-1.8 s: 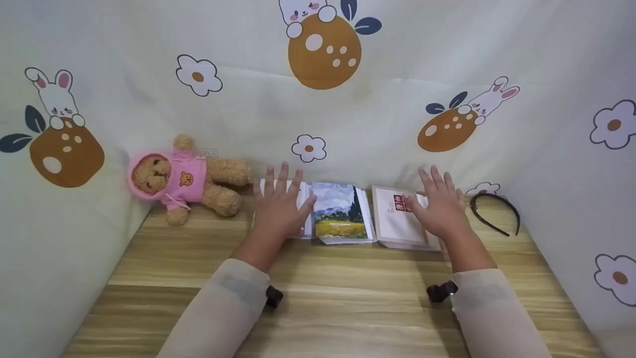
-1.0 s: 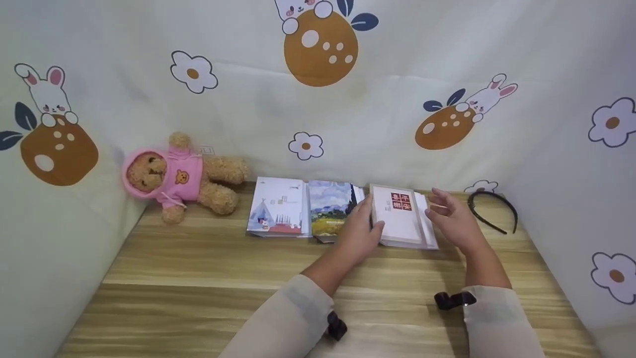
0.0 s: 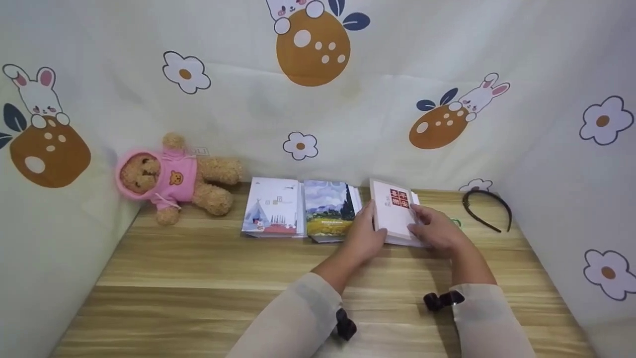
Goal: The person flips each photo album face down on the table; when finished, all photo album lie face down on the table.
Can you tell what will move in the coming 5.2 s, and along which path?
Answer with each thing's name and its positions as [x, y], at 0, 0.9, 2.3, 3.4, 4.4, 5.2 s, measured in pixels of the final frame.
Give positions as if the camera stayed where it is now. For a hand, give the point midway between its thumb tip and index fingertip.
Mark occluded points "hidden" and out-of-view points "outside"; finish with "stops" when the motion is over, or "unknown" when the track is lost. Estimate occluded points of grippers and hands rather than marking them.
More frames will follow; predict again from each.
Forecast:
left hand: [374, 216] [393, 202] [398, 234] [329, 204] [306, 213] [313, 194]
right hand: [406, 217] [403, 192] [428, 213] [373, 197] [347, 212] [335, 207]

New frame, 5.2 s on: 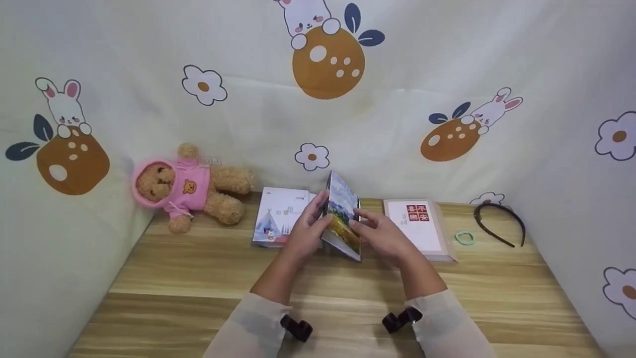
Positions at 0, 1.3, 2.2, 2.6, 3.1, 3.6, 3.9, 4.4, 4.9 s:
green photo album with landscape painting: [342, 217] [353, 213] [352, 223] stops
white and blue photo album with tent picture: [282, 217] [282, 217] [282, 217] [282, 217] [282, 217] [286, 216] [285, 217] [289, 206] [296, 207]
left hand: [325, 205] [344, 217] [346, 247] [343, 240] [276, 212] [260, 221] [258, 220] [278, 199] [288, 208]
right hand: [347, 218] [360, 206] [368, 229] [367, 224] [314, 213] [294, 227] [292, 229] [290, 211] [298, 204]

